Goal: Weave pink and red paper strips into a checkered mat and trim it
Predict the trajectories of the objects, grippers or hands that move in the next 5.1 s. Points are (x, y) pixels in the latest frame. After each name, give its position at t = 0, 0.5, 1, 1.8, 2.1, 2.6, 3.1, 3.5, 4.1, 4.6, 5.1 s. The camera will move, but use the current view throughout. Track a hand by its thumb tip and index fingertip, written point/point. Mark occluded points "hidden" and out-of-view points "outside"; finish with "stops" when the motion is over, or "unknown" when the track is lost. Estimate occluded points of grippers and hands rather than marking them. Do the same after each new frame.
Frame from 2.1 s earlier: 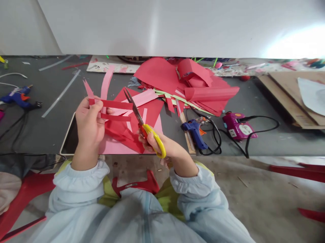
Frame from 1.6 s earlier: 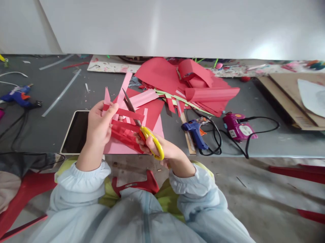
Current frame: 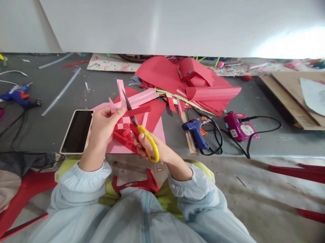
scissors with yellow and red handles: (138, 126) (137, 126) (138, 126) (141, 125) (149, 119) (165, 109) (170, 107) (180, 105) (181, 103) (180, 104) (171, 106)
pink and red woven paper mat: (120, 119) (121, 119) (121, 119) (122, 120) (123, 122) (123, 128) (132, 122) (138, 118) (133, 115) (141, 126) (133, 126)
left hand: (126, 108)/(121, 116) (126, 110)/(121, 116) (126, 110)/(122, 116) (127, 112)/(121, 118) (130, 112)/(125, 116) (135, 128)/(127, 129) unknown
right hand: (138, 134)/(135, 141) (136, 135)/(137, 139) (136, 133)/(137, 140) (136, 132)/(142, 139) (147, 120)/(148, 135) (166, 110)/(157, 122) (150, 123)/(162, 118) (158, 116)/(168, 114) (163, 110)/(171, 113) (155, 117)/(170, 121) (157, 111)/(161, 118)

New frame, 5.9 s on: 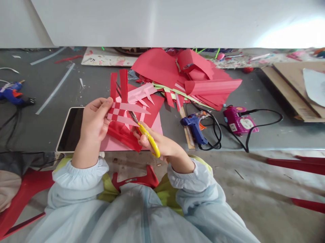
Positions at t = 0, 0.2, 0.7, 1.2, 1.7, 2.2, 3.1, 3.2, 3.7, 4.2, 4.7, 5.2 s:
pink and red woven paper mat: (117, 111) (120, 115) (124, 117) (125, 118) (125, 118) (125, 118) (125, 118) (124, 118) (125, 116) (126, 116) (126, 116) (121, 111)
left hand: (113, 99)/(110, 107) (118, 100)/(111, 109) (118, 104)/(115, 115) (118, 106)/(116, 116) (117, 105)/(115, 115) (118, 104)/(114, 116) (117, 104)/(115, 115) (117, 104)/(115, 115) (118, 103)/(115, 114) (119, 104)/(116, 115) (118, 106)/(116, 116) (113, 99)/(112, 107)
right hand: (136, 139)/(138, 136) (136, 140)/(136, 137) (134, 140)/(130, 137) (135, 138)/(132, 141) (135, 136)/(135, 143) (133, 137)/(129, 139) (132, 137)/(130, 139) (132, 137)/(129, 139) (132, 137)/(132, 141) (132, 135)/(133, 142) (132, 135)/(133, 142) (138, 124)/(136, 137)

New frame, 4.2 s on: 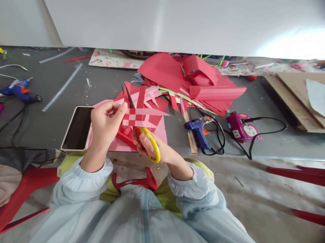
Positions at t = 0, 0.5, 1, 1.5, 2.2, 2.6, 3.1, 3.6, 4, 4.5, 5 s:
scissors with yellow and red handles: (139, 126) (139, 126) (144, 121) (157, 110) (170, 105) (150, 119) (146, 123) stops
pink and red woven paper mat: (133, 117) (132, 117) (127, 111) (130, 120) (139, 125) (118, 111) (120, 114) (124, 117) stops
left hand: (127, 104)/(122, 116) (125, 106)/(123, 116) (121, 99)/(119, 107) (130, 104)/(124, 103) (151, 126)/(140, 127) (125, 100)/(118, 103) (126, 104)/(119, 107) (128, 109)/(123, 111) (129, 109)/(125, 113) stops
right hand: (138, 136)/(137, 143) (137, 136)/(137, 143) (145, 125)/(141, 138) (157, 114)/(148, 123) (151, 120)/(157, 119) (153, 129)/(142, 134) (154, 140)/(147, 144) (152, 140)/(145, 143) (149, 140)/(148, 145) (151, 142)/(145, 146) (145, 137)/(143, 142)

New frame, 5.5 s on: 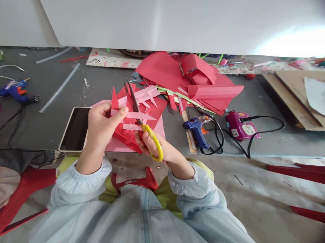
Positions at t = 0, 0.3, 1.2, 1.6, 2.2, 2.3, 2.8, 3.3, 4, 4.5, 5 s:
scissors with yellow and red handles: (141, 124) (141, 123) (151, 116) (161, 112) (167, 108) (168, 107) (178, 101) (180, 100) (169, 103) (158, 113) (176, 101)
pink and red woven paper mat: (123, 118) (123, 118) (121, 116) (123, 115) (135, 123) (136, 124) (139, 110) (139, 108) (140, 110) (124, 97) (130, 105)
left hand: (127, 109)/(123, 113) (127, 110)/(121, 115) (125, 106)/(123, 108) (128, 105)/(124, 107) (140, 129)/(140, 129) (140, 130)/(141, 130) (123, 114)/(122, 112) (133, 109)/(132, 116) (138, 113)/(135, 119) (122, 102)/(118, 109) (126, 108)/(125, 113)
right hand: (142, 135)/(139, 139) (143, 134)/(138, 140) (153, 117)/(143, 130) (157, 112)/(151, 122) (149, 122)/(157, 118) (150, 122)/(157, 117) (152, 117)/(164, 113) (153, 119)/(164, 113) (142, 124)/(158, 114) (143, 142)/(154, 126) (155, 117)/(163, 114)

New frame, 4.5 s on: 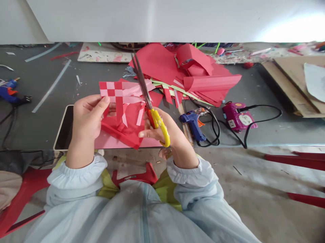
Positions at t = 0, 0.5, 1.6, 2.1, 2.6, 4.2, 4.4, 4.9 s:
scissors with yellow and red handles: (151, 108) (168, 94) (166, 97) (157, 103) (129, 110) (36, 133) (35, 134) (19, 135)
pink and red woven paper mat: (114, 93) (121, 101) (120, 99) (120, 111) (99, 143) hidden outside (5, 199)
left hand: (112, 98)/(109, 106) (117, 104)/(117, 110) (115, 101)/(114, 103) (115, 113)/(117, 117) (93, 144)/(97, 145) unknown
right hand: (136, 138)/(148, 121) (148, 112)/(157, 109) (151, 111)/(161, 109) (157, 118)/(160, 113) (136, 121)/(140, 120) (36, 129)/(39, 120) (34, 128)/(37, 124) (33, 133)/(44, 138)

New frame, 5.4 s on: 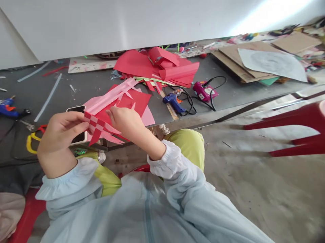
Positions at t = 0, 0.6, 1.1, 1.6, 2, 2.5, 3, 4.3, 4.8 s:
pink and red woven paper mat: (96, 125) (119, 116) (120, 113) (168, 127) (207, 128) (216, 128) (202, 127) (139, 96) (123, 102)
blue hot glue gun: (173, 102) (173, 101) (172, 100) (181, 100) (203, 91) (202, 92) (191, 99) (194, 96) (194, 96)
left hand: (91, 124)/(90, 124) (117, 115)/(116, 116) (115, 111)/(116, 113) (160, 126)/(162, 129) (200, 128)/(201, 130) (212, 129)/(211, 130) (197, 127)/(198, 128) (139, 98)/(135, 100) (120, 102)/(118, 104)
right hand: (107, 112)/(112, 118) (178, 112)/(180, 113) (174, 108)/(179, 108) (186, 106)/(189, 107) (207, 101)/(208, 101) (206, 104)/(206, 104) (198, 106)/(199, 107) (149, 96)/(150, 101) (144, 95)/(143, 96)

